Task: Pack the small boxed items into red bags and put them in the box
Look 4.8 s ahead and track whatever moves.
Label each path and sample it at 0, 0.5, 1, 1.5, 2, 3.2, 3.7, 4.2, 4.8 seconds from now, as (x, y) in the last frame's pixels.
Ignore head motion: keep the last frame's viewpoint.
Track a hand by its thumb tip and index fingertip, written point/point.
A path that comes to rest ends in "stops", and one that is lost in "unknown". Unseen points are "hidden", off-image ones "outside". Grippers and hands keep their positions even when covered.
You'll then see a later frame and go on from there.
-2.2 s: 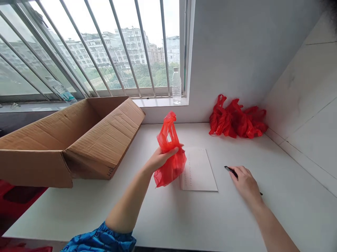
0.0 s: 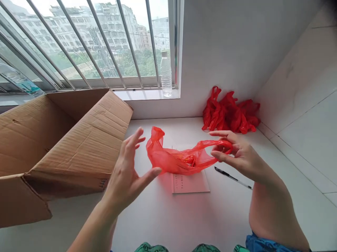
red plastic bag with items: (182, 160) (182, 167) (179, 171) (179, 177) (179, 172) (187, 164) (187, 165) (187, 166) (186, 162)
left hand: (156, 170)/(137, 135) (152, 177)/(157, 164) (163, 181)/(169, 164) (165, 179)/(162, 160) (169, 171)/(164, 151) (187, 140)/(186, 139) (187, 137)/(190, 138) (190, 140)/(190, 136) (185, 138)/(187, 149)
right hand: (213, 153)/(210, 135) (231, 167)/(224, 143) unknown

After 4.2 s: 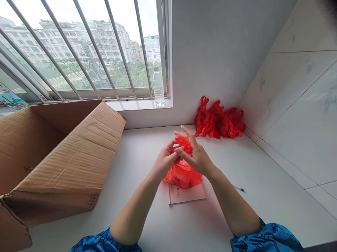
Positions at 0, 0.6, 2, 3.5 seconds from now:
red plastic bag with items: (183, 173) (182, 169) (172, 174) (174, 178)
left hand: (184, 148)/(185, 144) (180, 146)/(182, 156) (158, 158)/(155, 148) (175, 174)/(175, 169)
right hand: (176, 150)/(181, 128) (192, 134)/(182, 142) (205, 170)/(201, 152) (178, 180)/(175, 167)

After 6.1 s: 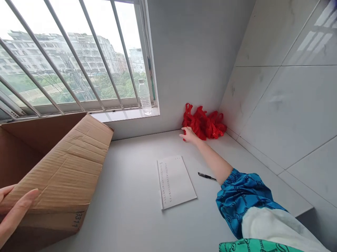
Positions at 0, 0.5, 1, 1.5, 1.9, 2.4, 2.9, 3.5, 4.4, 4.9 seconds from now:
red plastic bag with items: (192, 125) (194, 131) (187, 146) (169, 187) (165, 187) (168, 186) (167, 189) (169, 176) (172, 182) (170, 177)
right hand: (181, 135)/(182, 129) (192, 139)/(194, 139) (191, 141)/(190, 137) (177, 179)/(174, 174) (177, 184)/(182, 187) (172, 194)/(173, 169) (173, 194)/(174, 169) (178, 178)/(178, 179) (183, 183)/(186, 183) (178, 170)/(177, 165)

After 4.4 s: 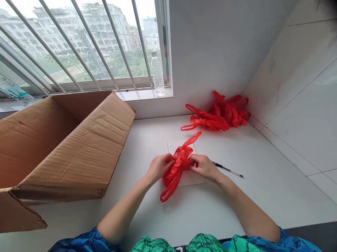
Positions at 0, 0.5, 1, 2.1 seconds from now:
left hand: (173, 160)/(174, 161) (173, 155)/(174, 146) (179, 169)/(178, 153) (180, 170)/(179, 153)
right hand: (189, 166)/(193, 167) (186, 153)/(185, 149) (178, 165)/(178, 150) (177, 166)/(178, 150)

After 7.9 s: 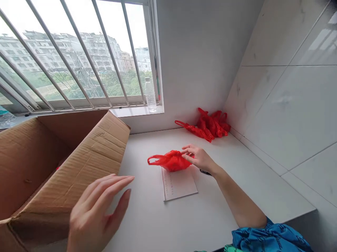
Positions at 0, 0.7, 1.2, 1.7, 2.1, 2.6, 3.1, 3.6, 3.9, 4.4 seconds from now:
red plastic bag with items: (174, 161) (177, 180) (177, 179) (177, 180) (178, 178) (173, 164) (155, 139) (155, 146) (157, 147) (161, 150)
left hand: (128, 190)/(139, 175) (166, 184)/(170, 168) (176, 178)/(176, 164) (176, 180)/(175, 166) (179, 188)/(177, 167) (167, 158)/(167, 162) (145, 139)/(149, 139) (148, 143)/(150, 144) (149, 143)/(151, 145) (155, 145)/(158, 147)
right hand: (185, 154)/(183, 154) (190, 180)/(183, 172) (179, 175)/(178, 162) (178, 178)/(178, 164) (183, 168)/(180, 161) (196, 159)/(191, 157) (191, 161)/(187, 161) (187, 164)/(185, 168) stops

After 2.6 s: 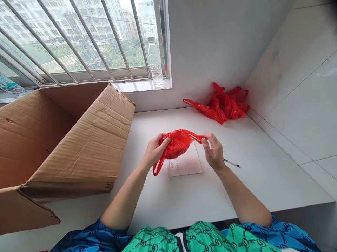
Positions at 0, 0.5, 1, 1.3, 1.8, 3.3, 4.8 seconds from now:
red plastic bag with items: (176, 144) (156, 116) (157, 124) (159, 125) (164, 129) (181, 165) (195, 181)
black pen: (230, 162) (230, 162) (230, 162) (230, 162) (230, 162) (230, 162) (213, 154)
white notebook: (184, 160) (184, 160) (184, 160) (184, 160) (184, 160) (184, 160) (180, 154)
left hand: (170, 138)/(171, 142) (144, 115)/(149, 116) (148, 120)/(151, 122) (150, 121)/(152, 124) (157, 123)/(160, 126) (177, 151)/(180, 149) (194, 201)/(195, 181)
right hand: (202, 140)/(197, 138) (196, 142)/(192, 142) (192, 145)/(190, 149) (192, 145)/(190, 149) (193, 144)/(191, 149) (189, 166)/(191, 167) (206, 150)/(204, 147)

